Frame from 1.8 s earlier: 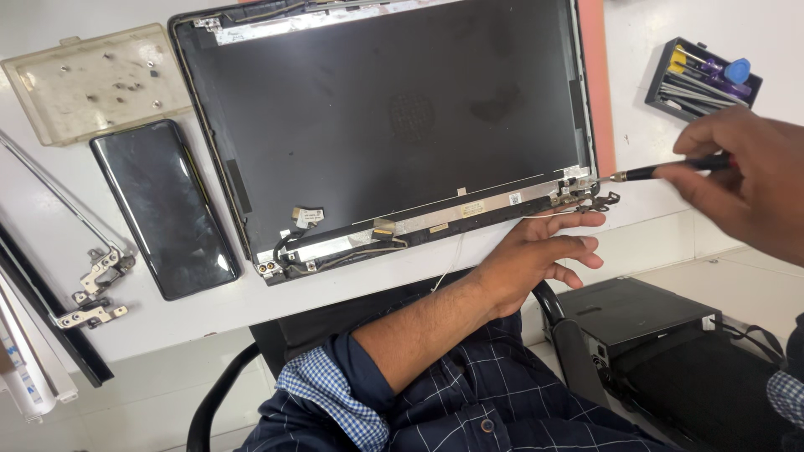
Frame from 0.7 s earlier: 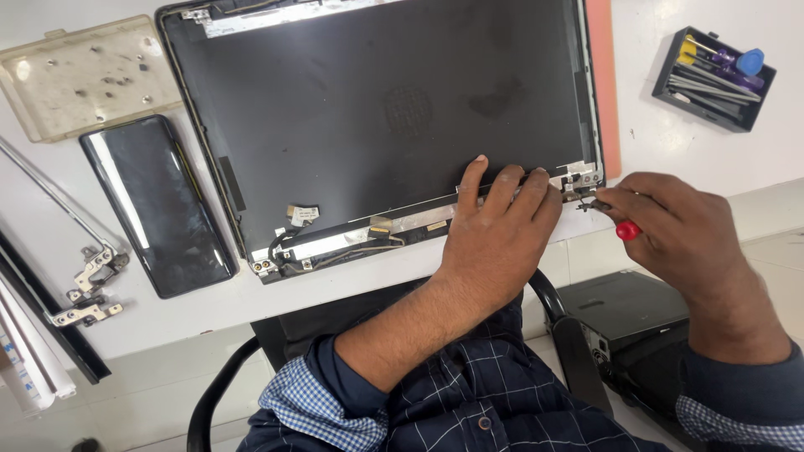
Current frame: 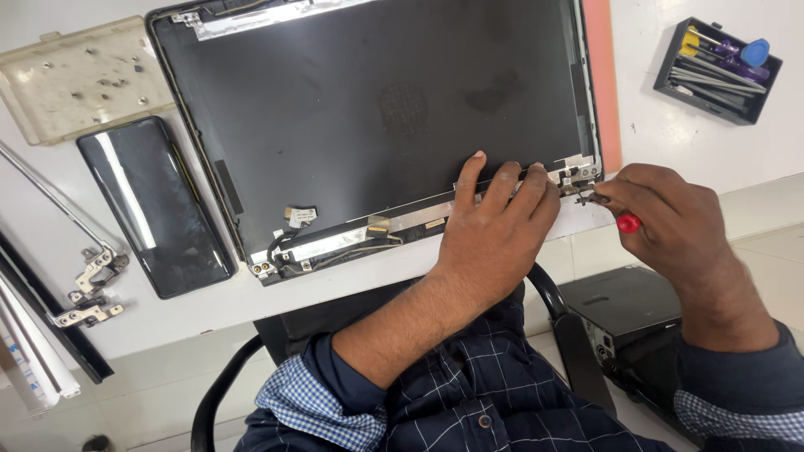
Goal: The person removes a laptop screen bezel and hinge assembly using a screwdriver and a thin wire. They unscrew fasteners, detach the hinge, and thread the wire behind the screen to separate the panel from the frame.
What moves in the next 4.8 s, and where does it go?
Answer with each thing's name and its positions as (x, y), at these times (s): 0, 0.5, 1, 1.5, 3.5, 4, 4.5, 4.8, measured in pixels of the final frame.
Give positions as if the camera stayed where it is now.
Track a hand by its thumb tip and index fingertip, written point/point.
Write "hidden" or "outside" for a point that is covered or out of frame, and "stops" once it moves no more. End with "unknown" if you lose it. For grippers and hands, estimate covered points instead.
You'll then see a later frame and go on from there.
black screwdriver with red cap: (621, 216) (646, 219) (708, 256) (636, 234) (629, 229) (712, 242) (695, 214) (639, 225)
metal hinge with long arm: (579, 178) (585, 183) (651, 194) (559, 209) (349, 24) hidden hidden hidden
left hand: (538, 211)/(544, 189) (531, 213)/(544, 187) (532, 212)/(550, 182) (543, 238)/(539, 200) (357, 12)/outside outside outside (431, 263)/(437, 228)
right hand: (604, 191)/(596, 180) (597, 198)/(608, 184) (660, 221)/(667, 216) (636, 225)/(617, 214) (568, 192)/(589, 167) (661, 204)/(677, 193) (656, 200)/(661, 181) (601, 211)/(606, 195)

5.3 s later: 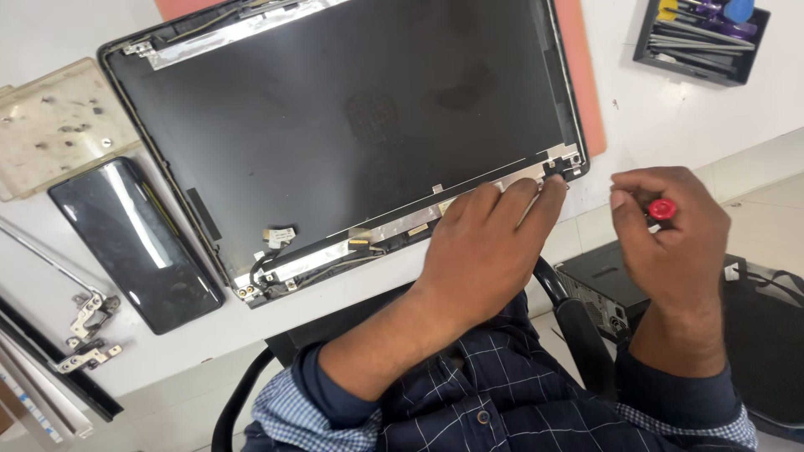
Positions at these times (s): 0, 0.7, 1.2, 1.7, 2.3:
black screwdriver with red cap: (658, 211) (615, 200) (614, 203) (608, 208) (650, 112)
thin white antenna wire: (488, 224) (564, 179) (566, 176) (574, 158) (570, 102)
left hand: (525, 224)/(552, 181) (566, 185)/(557, 178) (587, 201)/(576, 202) (590, 197)/(581, 187) (454, 163)/(463, 133)
right hand: (620, 189)/(622, 183) (576, 186)/(588, 153) (573, 188)/(584, 156) (584, 181)/(583, 160) (604, 90)/(629, 65)

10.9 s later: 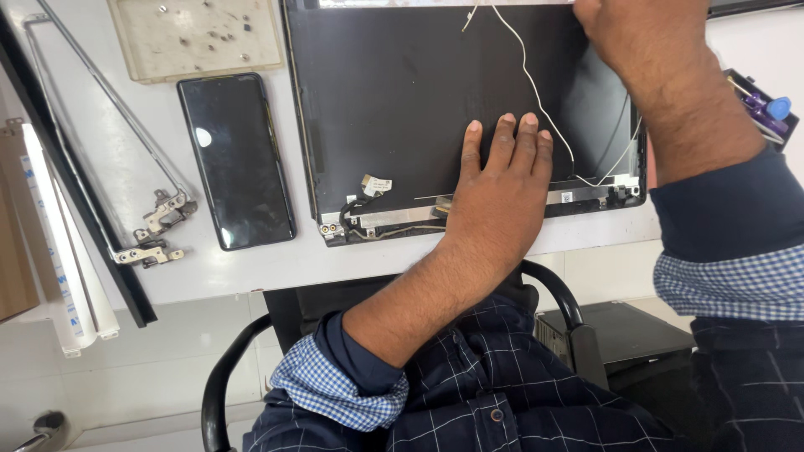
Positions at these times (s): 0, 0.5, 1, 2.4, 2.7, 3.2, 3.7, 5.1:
black screwdriver with red cap: hidden hidden hidden (689, 19) (687, 24) (707, 11) (628, 92) (548, 156)
bunch of metal pry tools: hidden hidden hidden hidden hidden (772, 109) (772, 109) (715, 128)
left hand: (530, 180)/(541, 134) (529, 180)/(541, 134) (524, 188)/(540, 132) (590, 41)/outside (591, 40)/(590, 9) (555, 27)/outside (585, 63)/(612, 23) (523, 128)/(550, 101)

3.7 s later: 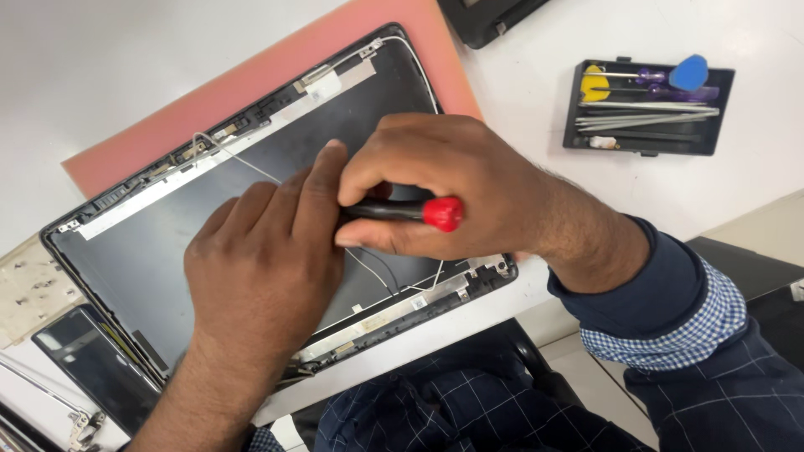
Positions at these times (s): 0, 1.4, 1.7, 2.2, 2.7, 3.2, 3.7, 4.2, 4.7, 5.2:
black screwdriver with red cap: (392, 211) (379, 270) (379, 269) (356, 285) (326, 303) (317, 317) (310, 323) (308, 334) stops
bunch of metal pry tools: (644, 116) (621, 117) (622, 102) (620, 86) (662, 75) (628, 100) (620, 95) (619, 89) (614, 96) (617, 128)
left hand: (332, 193)/(330, 147) (337, 251)/(348, 216) (337, 250)/(351, 216) (323, 258)/(332, 227) (312, 265)/(312, 240) (300, 278)/(300, 250) (301, 282)/(296, 255) (301, 292)/(293, 265) (301, 300)/(294, 271) (299, 304)/(290, 272)
right hand: (355, 256)/(357, 201) (652, 134)/(651, 120) (646, 128)/(650, 114) (646, 118)/(667, 115) (685, 70)/(685, 31) (658, 89)/(649, 76) (655, 77)/(644, 68) (656, 80)/(638, 72) (645, 84)/(625, 79) (639, 98)/(620, 89)

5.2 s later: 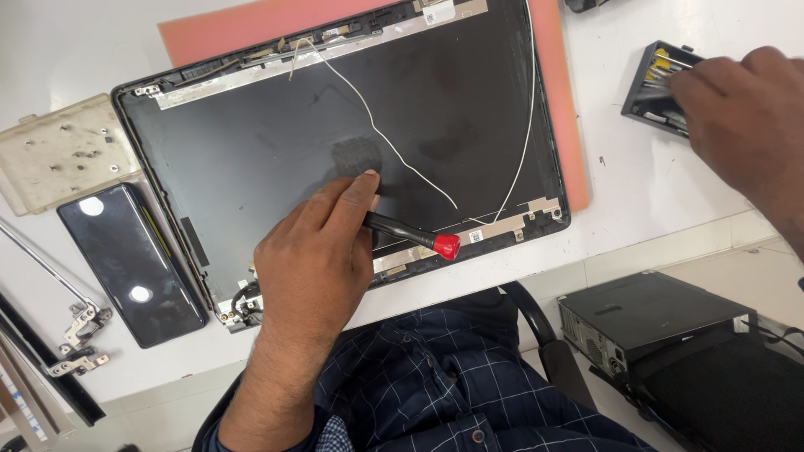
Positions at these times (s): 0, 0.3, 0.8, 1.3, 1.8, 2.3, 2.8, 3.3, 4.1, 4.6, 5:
black screwdriver with red cap: (394, 227) (391, 230) (388, 204) (389, 157) stops
flat metal spudger: hidden (665, 75) (554, 30) (495, 2) outside outside outside outside (499, 7) (483, 23) (497, 14)
left hand: (360, 217)/(367, 179) (359, 217)/(365, 180) (361, 195)/(368, 163) (355, 196)/(365, 145) (366, 211)/(385, 160) (362, 212)/(389, 162) stops
right hand: (684, 91)/(671, 80) (697, 90)/(672, 75) (556, 51)/(559, 15) (522, 19)/(520, 3) (518, 12)/(512, 1) (516, 1)/outside (515, 0)/outside outside/(512, 1) (540, 19)/(542, 26) (525, 34)/(518, 27) (528, 43)/(520, 33)

